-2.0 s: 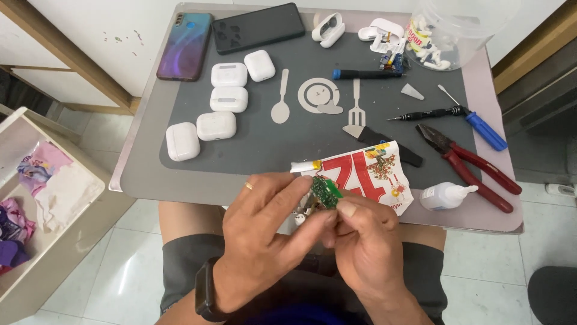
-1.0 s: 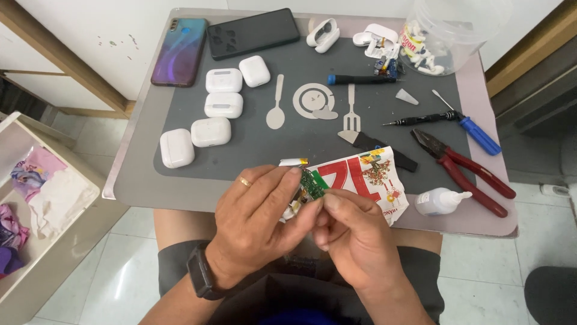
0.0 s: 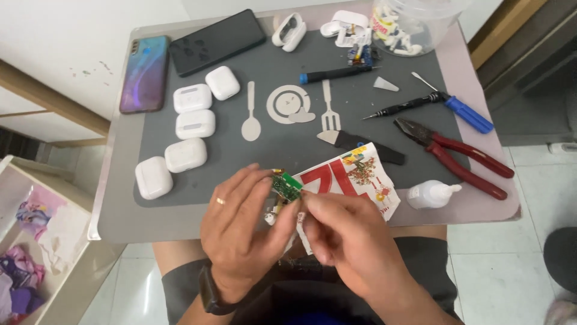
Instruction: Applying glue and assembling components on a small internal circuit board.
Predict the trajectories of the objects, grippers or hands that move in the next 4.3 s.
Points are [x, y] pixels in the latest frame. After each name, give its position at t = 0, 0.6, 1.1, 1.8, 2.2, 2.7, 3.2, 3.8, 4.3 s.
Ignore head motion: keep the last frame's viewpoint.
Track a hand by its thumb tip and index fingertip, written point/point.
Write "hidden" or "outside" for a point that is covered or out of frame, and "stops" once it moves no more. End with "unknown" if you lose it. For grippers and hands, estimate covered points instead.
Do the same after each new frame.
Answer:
small green circuit board assembly: [285, 188] [320, 210] [311, 198] [297, 191] [298, 189] [296, 191] [292, 189] stops
white plastic glue bottle: [431, 194] [431, 194] [432, 210] [341, 148] [323, 145] [314, 149] [311, 150] [309, 152] [308, 153]
left hand: [295, 196]/[270, 184] [324, 229]/[311, 200] [317, 213]/[302, 189] [308, 206]/[287, 176] [306, 204]/[289, 181] [305, 203]/[289, 178] [305, 199]/[290, 175] stops
right hand: [307, 199]/[315, 237] [411, 194]/[442, 177] [412, 232]/[430, 177] [317, 175]/[327, 144] [311, 170]/[319, 156] [311, 168]/[317, 164] [307, 168]/[316, 163] [308, 165]/[317, 166] [304, 167]/[317, 167]

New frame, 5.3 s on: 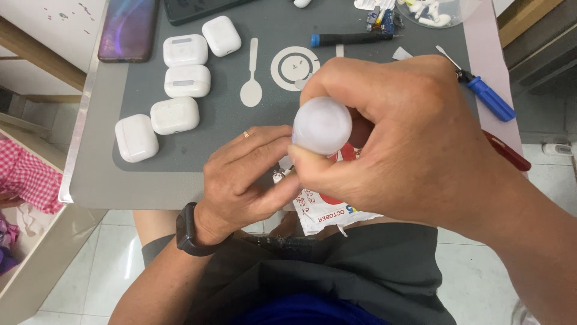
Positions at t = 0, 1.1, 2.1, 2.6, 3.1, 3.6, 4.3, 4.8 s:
small green circuit board assembly: [287, 168] [285, 168] [287, 168] [286, 168] [293, 161] [295, 157] [308, 155] [310, 153]
white plastic glue bottle: [321, 126] [322, 137] [326, 140] [325, 140] [335, 143] [334, 148] [389, 137] [380, 158]
left hand: [299, 165]/[297, 144] [297, 162]/[294, 147] [301, 163]/[295, 148] [299, 163]/[295, 147] [308, 170]/[297, 148] [306, 170]/[295, 149] [317, 171]/[296, 142] [321, 167]/[298, 146]
right hand: [322, 129]/[336, 136] [320, 138]/[336, 146] [319, 145]/[337, 151] [318, 149]/[336, 150] [325, 152]/[338, 146] [319, 153]/[334, 148] [377, 143]/[394, 116] [363, 169]/[388, 136]

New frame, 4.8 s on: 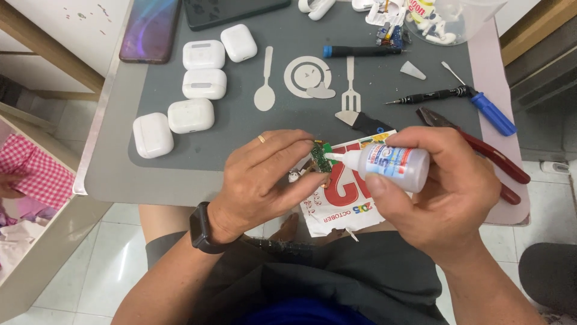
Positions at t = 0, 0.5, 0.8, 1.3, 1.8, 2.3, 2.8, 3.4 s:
small green circuit board assembly: [319, 158] [317, 156] [316, 156] [315, 157] [315, 156] [316, 154] [312, 151] [245, 159]
white plastic glue bottle: [386, 165] [380, 170] [380, 170] [374, 167] [379, 165] [421, 156] [532, 150] [456, 183]
left hand: [329, 171]/[308, 151] [328, 168]/[307, 150] [327, 168]/[307, 149] [326, 169]/[305, 149] [326, 169]/[304, 147] [326, 169]/[303, 147] [321, 163]/[299, 140] [225, 142]/[263, 145]
right hand: [368, 175]/[394, 145] [357, 176]/[385, 149] [357, 174]/[384, 147] [352, 169]/[379, 145] [354, 168]/[381, 143] [414, 168]/[435, 135] [486, 190]/[565, 111] [432, 189]/[470, 186]

